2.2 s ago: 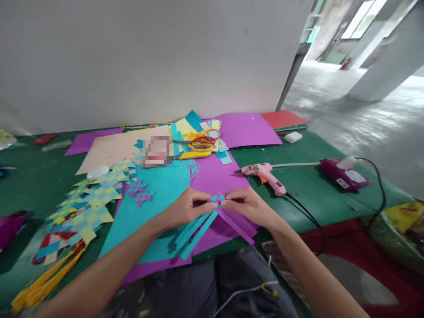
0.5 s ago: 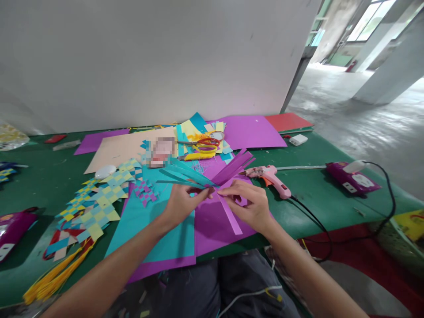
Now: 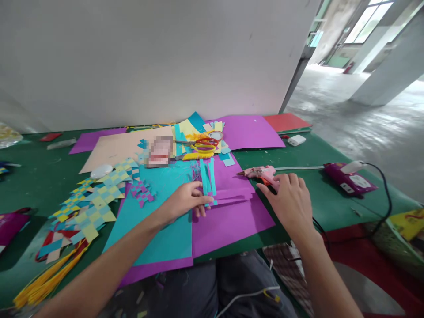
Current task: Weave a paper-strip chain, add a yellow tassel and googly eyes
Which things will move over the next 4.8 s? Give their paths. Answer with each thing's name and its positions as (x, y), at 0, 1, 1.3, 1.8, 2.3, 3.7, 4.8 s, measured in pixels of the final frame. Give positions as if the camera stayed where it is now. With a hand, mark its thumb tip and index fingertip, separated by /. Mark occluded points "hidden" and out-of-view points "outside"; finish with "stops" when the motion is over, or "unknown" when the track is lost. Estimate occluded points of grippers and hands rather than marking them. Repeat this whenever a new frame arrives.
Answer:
pink hot glue gun: (266, 176) (267, 175) (262, 174) (240, 177) (240, 175) (259, 171) (270, 176)
left hand: (217, 198)/(210, 193) (218, 196)/(212, 198) (212, 192)/(209, 197) (211, 192)/(206, 199) (210, 192)/(205, 199) (214, 195)/(213, 197) (205, 188)/(200, 192)
right hand: (260, 185)/(275, 182) (266, 185)/(274, 181) (266, 186)/(272, 179) (248, 188)/(250, 182) (250, 187)/(250, 182) (259, 182)/(266, 176) (218, 198)/(218, 190)

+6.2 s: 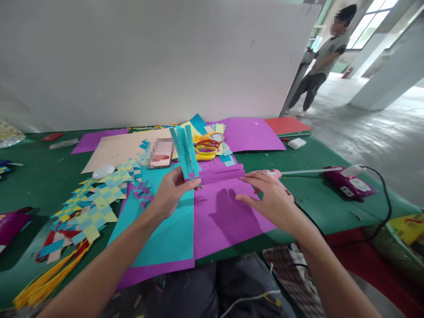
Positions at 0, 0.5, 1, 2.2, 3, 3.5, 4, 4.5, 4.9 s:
teal and purple woven paper strips: (195, 173) (205, 186) (207, 189) (203, 190) (210, 191) (217, 187) (222, 183) (218, 183) (219, 197)
left hand: (201, 180)/(198, 176) (211, 189)/(205, 195) (213, 194)/(205, 201) (210, 190)/(205, 198) (209, 190)/(199, 204) (208, 190)/(207, 182) (215, 200)/(218, 177) (206, 192)/(212, 187) (175, 168)/(179, 164)
right hand: (238, 196)/(238, 183) (216, 187)/(222, 202) (217, 190)/(221, 200) (220, 186)/(221, 201) (223, 186)/(227, 198) (222, 187)/(225, 196) (227, 182)/(230, 190) (224, 184)/(226, 192) (219, 194)/(228, 191)

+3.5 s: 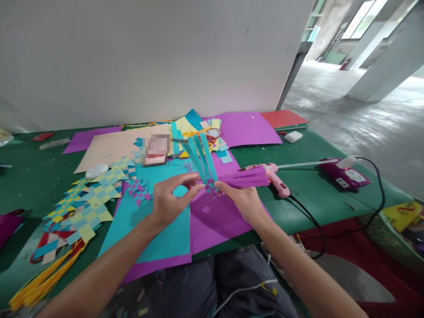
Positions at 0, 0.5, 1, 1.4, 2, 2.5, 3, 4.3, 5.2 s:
teal and purple woven paper strips: (211, 183) (216, 179) (212, 179) (214, 193) (212, 184) (210, 187) (209, 187) (212, 190) (212, 191)
pink hot glue gun: (272, 174) (272, 174) (272, 174) (272, 174) (272, 174) (272, 174) (272, 174) (264, 169) (245, 173)
left hand: (202, 186)/(201, 178) (209, 196)/(212, 173) (201, 188)/(206, 183) (167, 165)/(171, 161) (203, 188)/(208, 184) (205, 195)/(212, 193) (209, 181)/(214, 183) (216, 185)/(210, 190) (215, 185)/(210, 189)
right hand: (216, 183)/(220, 191) (221, 177)/(225, 185) (219, 179)/(222, 188) (214, 189)/(223, 186) (211, 181)/(214, 186) (205, 184)/(197, 188) (226, 194)/(212, 187) (261, 181)/(269, 178) (251, 185)/(253, 180)

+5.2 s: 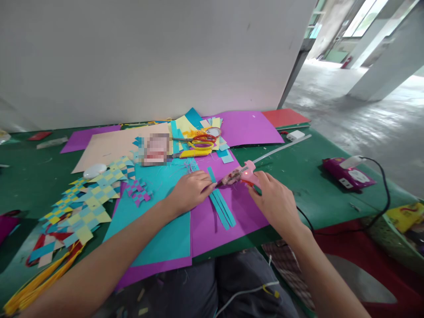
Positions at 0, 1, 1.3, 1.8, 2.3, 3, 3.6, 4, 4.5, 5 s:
pink hot glue gun: (246, 174) (247, 173) (260, 173) (270, 175) (274, 173) (248, 175) (241, 174) stops
left hand: (215, 185)/(210, 190) (216, 186)/(210, 190) (215, 191)/(215, 188) (211, 190)/(215, 190) (224, 202)/(210, 193) (213, 188)/(205, 192) stops
right hand: (252, 185)/(254, 181) (250, 186)/(255, 179) (257, 185)/(266, 181) (268, 187)/(277, 186) (270, 184)/(278, 181) (252, 188)/(256, 178) (244, 187)/(247, 178) stops

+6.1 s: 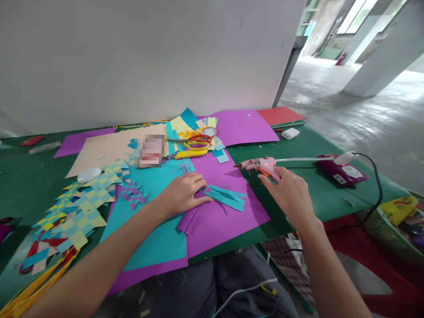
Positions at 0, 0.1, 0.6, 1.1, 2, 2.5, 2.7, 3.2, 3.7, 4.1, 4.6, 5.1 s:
teal and purple woven paper strips: (206, 193) (206, 193) (201, 189) (193, 185) (178, 161) (197, 179) (198, 181) (199, 182) (199, 183) (198, 184) (160, 157) (190, 170)
left hand: (212, 196)/(207, 190) (210, 189)/(207, 189) (209, 193)/(204, 185) (199, 189)/(197, 182) (183, 161)/(182, 160) (201, 182)/(193, 187) (203, 184)/(197, 190) (198, 181)/(181, 191) (197, 179)/(181, 192) (196, 181)/(193, 202) (152, 154)/(160, 172) (192, 173)/(191, 189)
right hand: (262, 176)/(271, 177) (260, 172)/(269, 174) (256, 168)/(269, 161) (202, 186)/(209, 187) (227, 178)/(224, 172) (198, 178)/(213, 182) (200, 181)/(208, 184) (199, 182)/(208, 184) (200, 179)/(213, 183) (197, 193)/(216, 189) (202, 182)/(209, 187) (195, 174)/(203, 185)

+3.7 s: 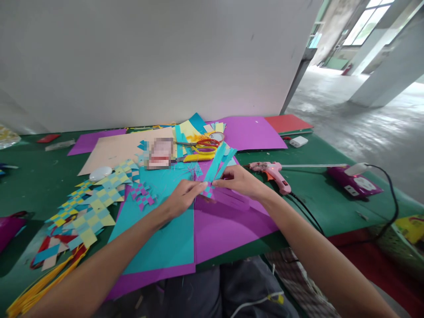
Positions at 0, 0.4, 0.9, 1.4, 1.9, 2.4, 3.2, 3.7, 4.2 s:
teal and purple woven paper strips: (209, 186) (208, 188) (174, 160) (202, 173) (171, 153) (210, 182) (203, 178) (202, 173) (205, 179)
left hand: (208, 183)/(191, 195) (207, 184)/(203, 205) (167, 156)/(173, 174) (203, 177)/(200, 192) (175, 158)/(184, 172) (216, 191)/(214, 208) (204, 176)/(200, 191) (198, 168)/(195, 185) (198, 172)/(192, 184)
right hand: (211, 183)/(223, 187) (208, 197)/(226, 194) (213, 186)/(219, 191) (206, 178)/(213, 189) (213, 170)/(214, 181) (207, 178)/(215, 187) (208, 177)/(215, 193) (206, 178)/(210, 194) (203, 185)/(215, 192)

